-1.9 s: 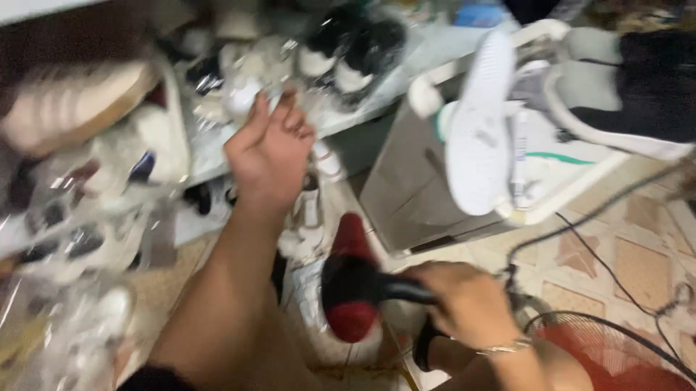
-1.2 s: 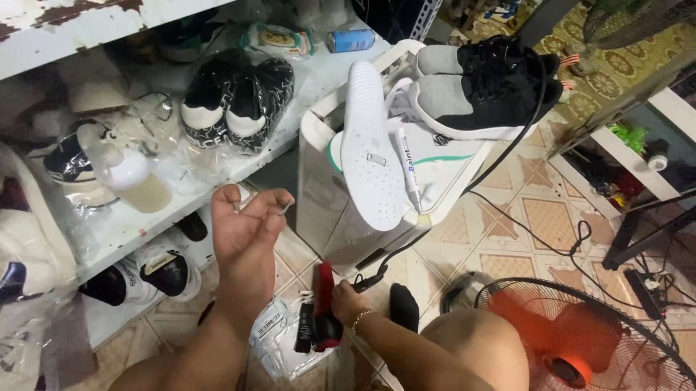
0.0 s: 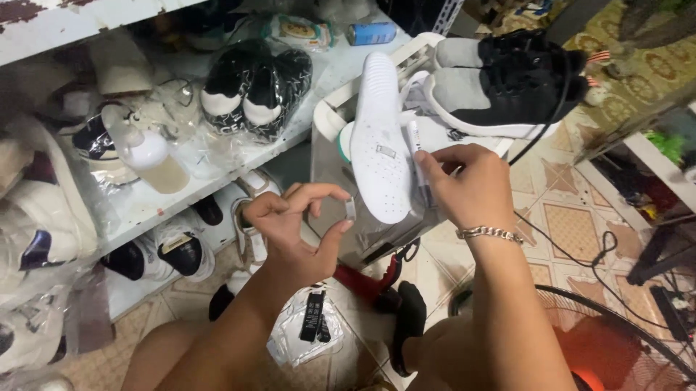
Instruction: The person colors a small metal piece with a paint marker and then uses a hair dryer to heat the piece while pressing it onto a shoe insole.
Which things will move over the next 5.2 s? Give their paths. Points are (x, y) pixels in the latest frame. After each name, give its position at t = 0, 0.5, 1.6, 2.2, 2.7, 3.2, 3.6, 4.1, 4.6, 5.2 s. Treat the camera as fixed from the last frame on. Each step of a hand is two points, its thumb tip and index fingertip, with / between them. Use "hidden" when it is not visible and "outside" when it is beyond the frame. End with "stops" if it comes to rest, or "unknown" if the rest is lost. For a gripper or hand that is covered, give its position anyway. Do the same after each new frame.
white paint marker: (418, 159) (447, 147) (457, 208) (507, 226) (492, 250) (507, 258) (514, 279) (502, 269) (465, 259) (493, 276)
small rectangular metal piece: (350, 210) (366, 193) hidden (380, 231) (379, 241) (375, 236) (376, 227) (380, 214) (408, 247) (452, 273)
left hand: (345, 219)/(298, 211) (364, 204)/(318, 193) (381, 242)/(345, 281) (376, 255)/(327, 278) (379, 268)/(350, 273) (379, 255)/(329, 261) (371, 255)/(365, 215) (358, 237)/(324, 179) (382, 251)/(366, 207) (412, 292)/(399, 253)
right hand: (421, 159)/(433, 162) (447, 151)/(449, 160) (406, 236)/(454, 216) (533, 203)/(498, 197) (476, 240)/(512, 237) (493, 240)/(530, 243) (507, 266)/(529, 262) (488, 259)/(504, 248) (405, 244)/(427, 230) (448, 285)/(449, 261)

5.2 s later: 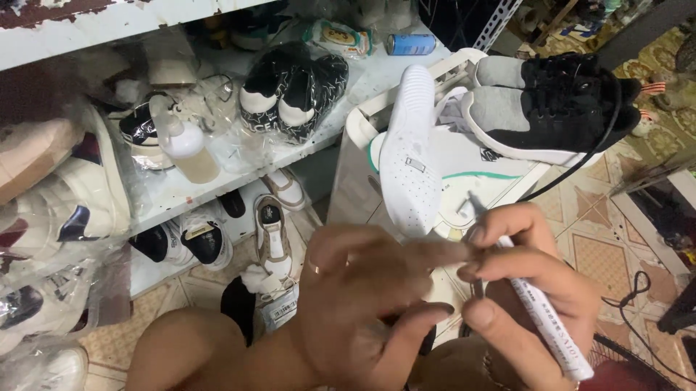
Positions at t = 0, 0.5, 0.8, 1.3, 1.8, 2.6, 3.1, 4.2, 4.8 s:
white paint marker: (531, 295) (524, 309) (528, 310) (460, 324) (479, 319) (536, 296) (526, 295) (608, 306) (508, 329)
small rectangular metal piece: (477, 289) (477, 324) (469, 306) (390, 317) (397, 311) (468, 322) (463, 319) (391, 244) (404, 263)
left hand: (438, 303)/(431, 262) (458, 312)/(422, 313) (447, 329)/(417, 258) (356, 257)/(423, 233) (367, 249)/(430, 224) (449, 312)/(443, 292) (443, 312)/(439, 301) (394, 253)/(382, 258) (382, 266)/(376, 274)
right hand: (472, 301)/(475, 277) (486, 348)/(466, 315) (472, 347)/(458, 316) (396, 335)/(391, 299) (407, 321)/(408, 294) (466, 314)/(482, 305) (467, 319)/(479, 308) (595, 290)/(618, 266) (488, 304)/(528, 317)

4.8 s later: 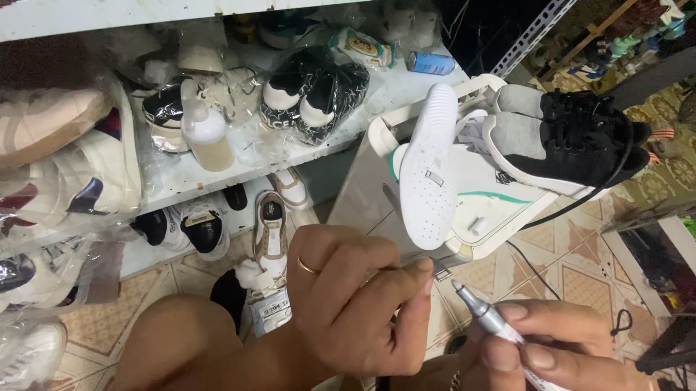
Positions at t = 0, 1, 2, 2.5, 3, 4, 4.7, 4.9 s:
white paint marker: (520, 348) (510, 346) (547, 347) (547, 352) (548, 349) (563, 344) (584, 339) (578, 337)
small rectangular metal piece: (439, 272) (439, 272) (447, 277) (446, 278) (446, 278) (451, 286) (449, 309) (450, 310)
left hand: (415, 272)/(412, 279) (415, 273)/(409, 286) (421, 282)/(429, 271) (422, 281)/(427, 274) (426, 286)/(428, 276) (427, 289)/(429, 282) (435, 288)/(430, 301) (434, 290)/(428, 303)
right hand: (499, 322)/(541, 338) (499, 339)/(524, 336) (512, 313)/(562, 322) (515, 314)/(567, 327) (510, 315)/(561, 329) (522, 308)/(571, 327) (537, 316)/(568, 327) (536, 318)/(569, 328)

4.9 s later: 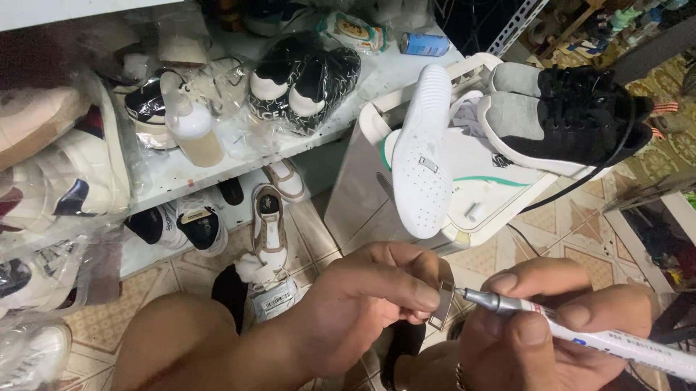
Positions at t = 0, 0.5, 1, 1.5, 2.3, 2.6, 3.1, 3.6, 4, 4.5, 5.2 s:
white paint marker: (576, 328) (573, 336) (574, 330) (567, 343) (565, 351) (562, 354) (559, 357) (558, 358) (543, 325) (483, 320) (479, 318)
small rectangular metal piece: (442, 305) (439, 308) (439, 310) (438, 308) (436, 308) (438, 308) (437, 306) (435, 306) (415, 269) (395, 234) (397, 232)
left hand: (424, 286)/(419, 299) (423, 289)/(417, 304) (422, 289)/(415, 305) (417, 288)/(408, 304) (417, 287)/(406, 302) (417, 289)/(404, 304) (418, 287)/(404, 299) (419, 287)/(406, 299) (383, 240)/(385, 245) (379, 227)/(368, 255) (382, 229)/(374, 253)
right hand: (532, 309)/(567, 318) (529, 313)/(565, 325) (528, 310)/(565, 324) (519, 318)/(566, 321) (516, 321)/(563, 326) (515, 327)/(561, 332) (505, 332)/(553, 337) (533, 334)/(574, 331) (515, 297)/(543, 303) (448, 293)/(488, 306) (441, 289)/(479, 302)

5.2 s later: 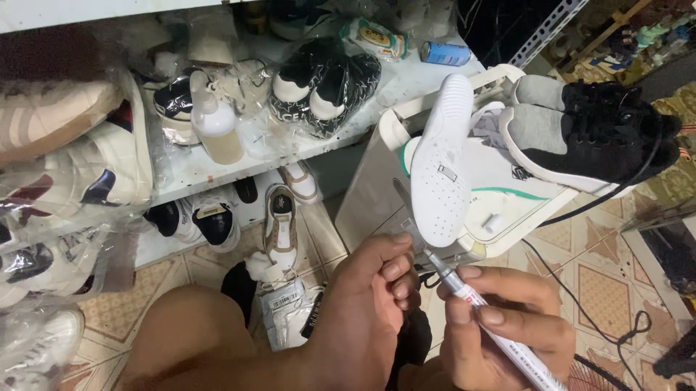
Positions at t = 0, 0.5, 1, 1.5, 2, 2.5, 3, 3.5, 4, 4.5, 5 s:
white paint marker: (496, 328) (489, 331) (497, 329) (490, 331) (544, 330) (570, 274) (577, 270) (565, 266) (563, 264) (564, 263) (547, 255)
small rectangular metal piece: (414, 238) (417, 239) (419, 241) (419, 241) (417, 231) (433, 196) stops
small rectangular metal piece: (447, 173) (447, 173) (447, 173) (447, 173) (447, 173) (447, 173) (447, 173) (447, 173) (447, 173) (458, 165) (424, 191)
left hand: (400, 234)/(390, 257) (401, 236)/(393, 258) (404, 236)/(392, 261) (404, 238)/(393, 261) (401, 233)/(394, 253) (430, 202)/(425, 203) (418, 200)/(423, 199) (425, 158)/(440, 148) (432, 178)/(455, 146) (441, 167)/(451, 129) (408, 191)/(390, 164)
right hand: (457, 297)/(496, 312) (454, 301)/(491, 315) (457, 299)/(496, 314) (460, 305)/(497, 317) (498, 297)/(528, 308) (549, 247)/(566, 260) (552, 241)/(569, 255) (538, 238)/(557, 250) (535, 235)/(556, 245) (535, 234)/(557, 245) (519, 227)/(538, 237)

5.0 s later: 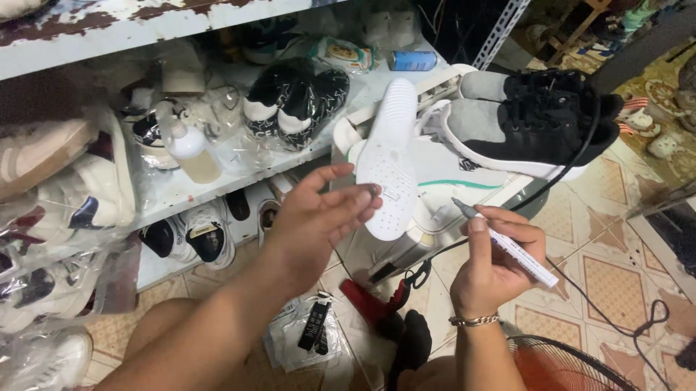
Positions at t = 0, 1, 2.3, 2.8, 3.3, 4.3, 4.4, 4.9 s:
white paint marker: (507, 243) (512, 286) (507, 317) (504, 315) (508, 319) (502, 329) stops
small rectangular metal piece: (375, 191) (383, 261) (382, 301) (385, 303) (384, 300) (379, 297) stops
left hand: (362, 193)/(352, 169) (369, 250)/(383, 214) (370, 289)/(389, 235) (370, 291)/(389, 238) (371, 290)/(390, 235) (367, 286)/(373, 233) (366, 286)/(372, 232) (366, 281)/(367, 231)
right hand: (478, 218)/(497, 227) (483, 276)/(502, 280) (472, 308)/(507, 300) (468, 311)/(501, 297) (470, 311)/(508, 298) (462, 322)/(500, 309) (457, 319)/(496, 311) (458, 320)/(492, 313)

